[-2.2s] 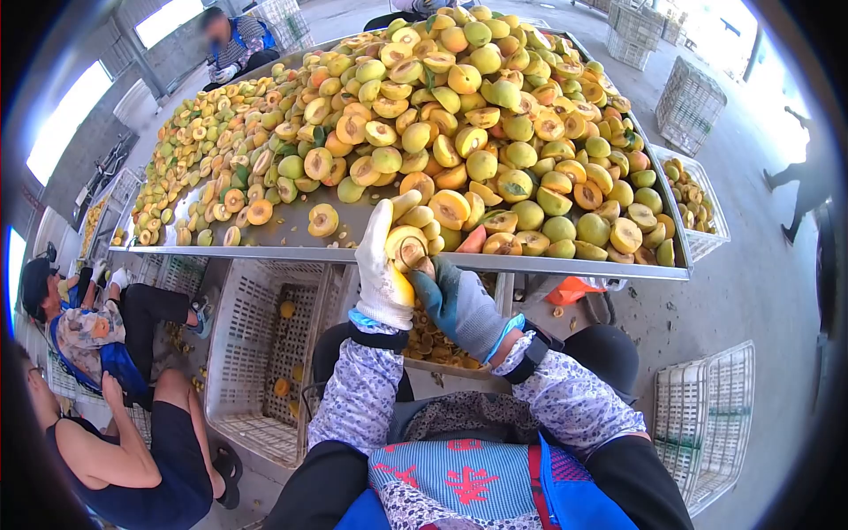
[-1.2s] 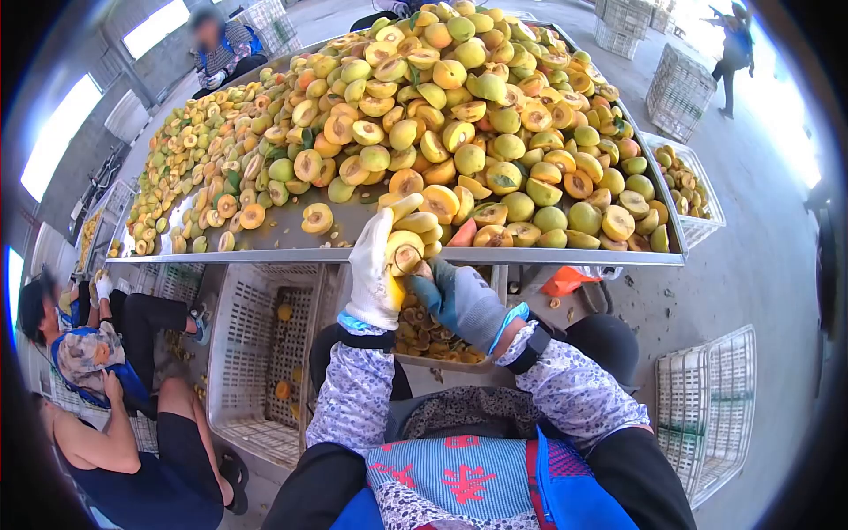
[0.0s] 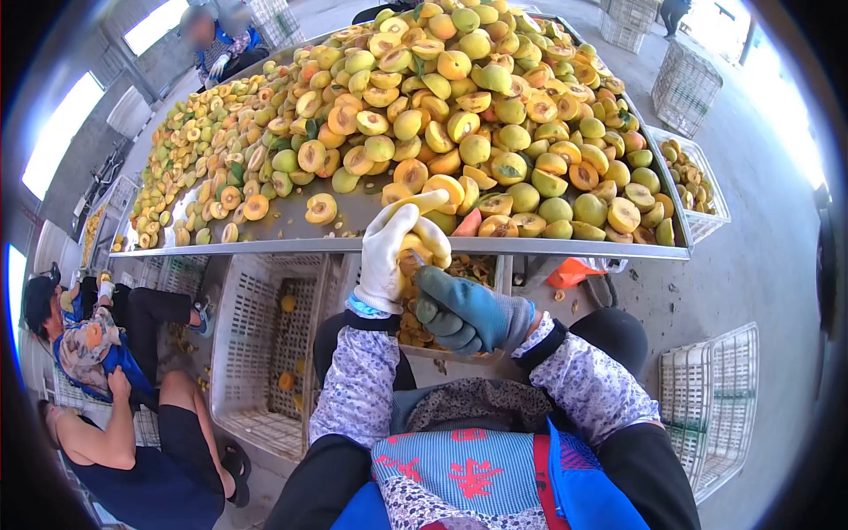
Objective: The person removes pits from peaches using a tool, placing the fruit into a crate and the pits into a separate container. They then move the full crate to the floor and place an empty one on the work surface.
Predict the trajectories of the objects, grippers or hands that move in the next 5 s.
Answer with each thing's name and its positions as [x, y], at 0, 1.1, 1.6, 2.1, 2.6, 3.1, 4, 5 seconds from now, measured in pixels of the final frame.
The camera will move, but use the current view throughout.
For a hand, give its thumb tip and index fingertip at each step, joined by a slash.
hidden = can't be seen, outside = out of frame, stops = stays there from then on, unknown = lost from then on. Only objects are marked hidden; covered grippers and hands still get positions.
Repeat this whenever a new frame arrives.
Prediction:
small metal pitting tool: [417, 261] [417, 286] [407, 233] [407, 247] [404, 265] [409, 262] [430, 275] [417, 236]
yellow-green peach half: [321, 208] [319, 208] [389, 213] [392, 233] [396, 245] [408, 251] hidden hidden
left hand: [411, 207]/[443, 204] [327, 197]/[294, 188] [350, 186]/[394, 178] [357, 202]/[393, 196] [372, 202]/[404, 219] [399, 203]/[425, 230] [288, 219]/[280, 216] [360, 197]/[393, 180]
right hand: [422, 266]/[434, 322] [416, 297]/[427, 295] [404, 251]/[418, 251] [402, 262]/[416, 263] [395, 272]/[391, 288] [416, 270]/[417, 318] [426, 292]/[440, 292] [417, 250]/[432, 252]

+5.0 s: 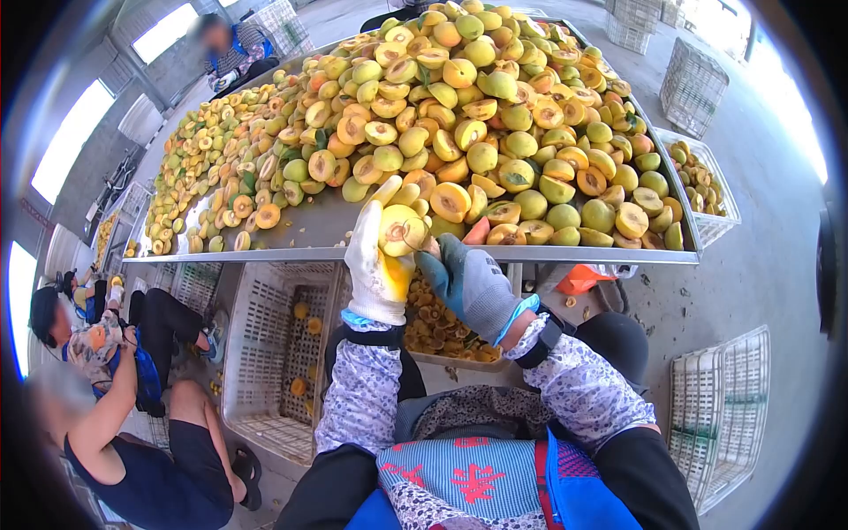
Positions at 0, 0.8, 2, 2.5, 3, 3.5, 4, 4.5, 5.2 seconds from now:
small metal pitting tool: [424, 245] [421, 269] [441, 285] [448, 257] [429, 252] [427, 278] stops
yellow peach half: [401, 231] [409, 254] hidden hidden hidden hidden hidden hidden hidden
orange-yellow peach half: [405, 211] [405, 211] [405, 211] [404, 205] [410, 239] [421, 260] [420, 261] [414, 266] [414, 265]
left hand: [367, 207]/[400, 191] [391, 209]/[421, 199] [282, 246]/[271, 247] [415, 203]/[397, 179] [362, 207]/[413, 191] [398, 211]/[442, 224] [384, 221]/[420, 218] [372, 224]/[417, 226] [367, 226]/[415, 230]
right hand: [425, 259]/[440, 260] [415, 280]/[424, 282] [439, 300]/[453, 298] [442, 269]/[454, 271] [427, 261]/[436, 268] [422, 288]/[429, 293] [429, 289]/[438, 282] [430, 293]/[450, 283] [419, 292]/[421, 293]

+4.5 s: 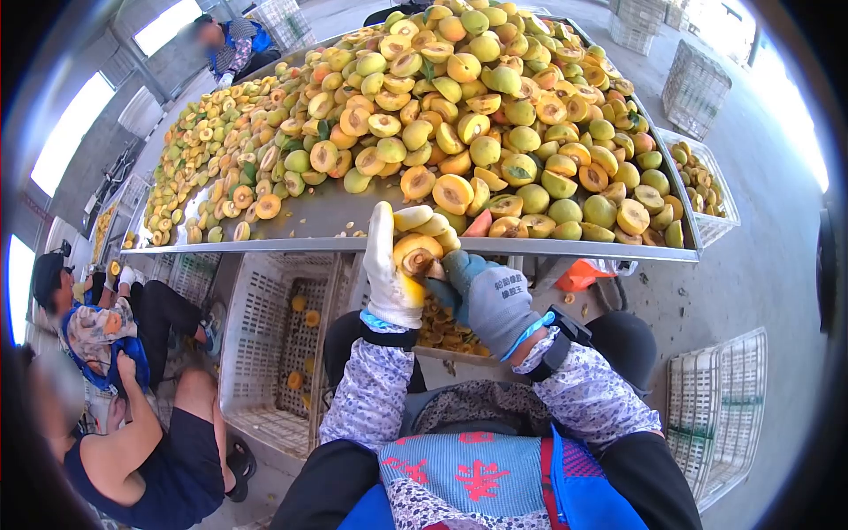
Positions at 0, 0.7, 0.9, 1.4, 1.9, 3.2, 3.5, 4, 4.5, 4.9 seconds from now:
small metal pitting tool: [431, 268] [429, 269] [429, 274] [410, 278] [441, 278] [420, 240] [417, 249] [420, 261] [416, 256] [404, 271]
orange-yellow peach half: [417, 254] [417, 253] [417, 255] [412, 258] hidden [302, 283] stops
orange peach half: [417, 183] [417, 183] [417, 183] [417, 183] [417, 183] [403, 232] [402, 237] [411, 242] [416, 244] [390, 241]
left hand: [375, 213]/[421, 216] [370, 215]/[418, 220] [372, 215]/[417, 225] [379, 205]/[412, 233] [297, 214]/[293, 211] [361, 200]/[403, 190] [361, 202]/[397, 200] [377, 195]/[415, 213] [392, 200]/[429, 213] [357, 202]/[384, 202]
right hand: [432, 284]/[452, 274] [421, 283]/[423, 285] [420, 283]/[418, 294] [417, 286]/[423, 325] [437, 290]/[448, 288] [418, 251]/[433, 256] [409, 265]/[424, 267] [415, 267]/[411, 280] [423, 261]/[426, 318] [411, 285]/[419, 321]

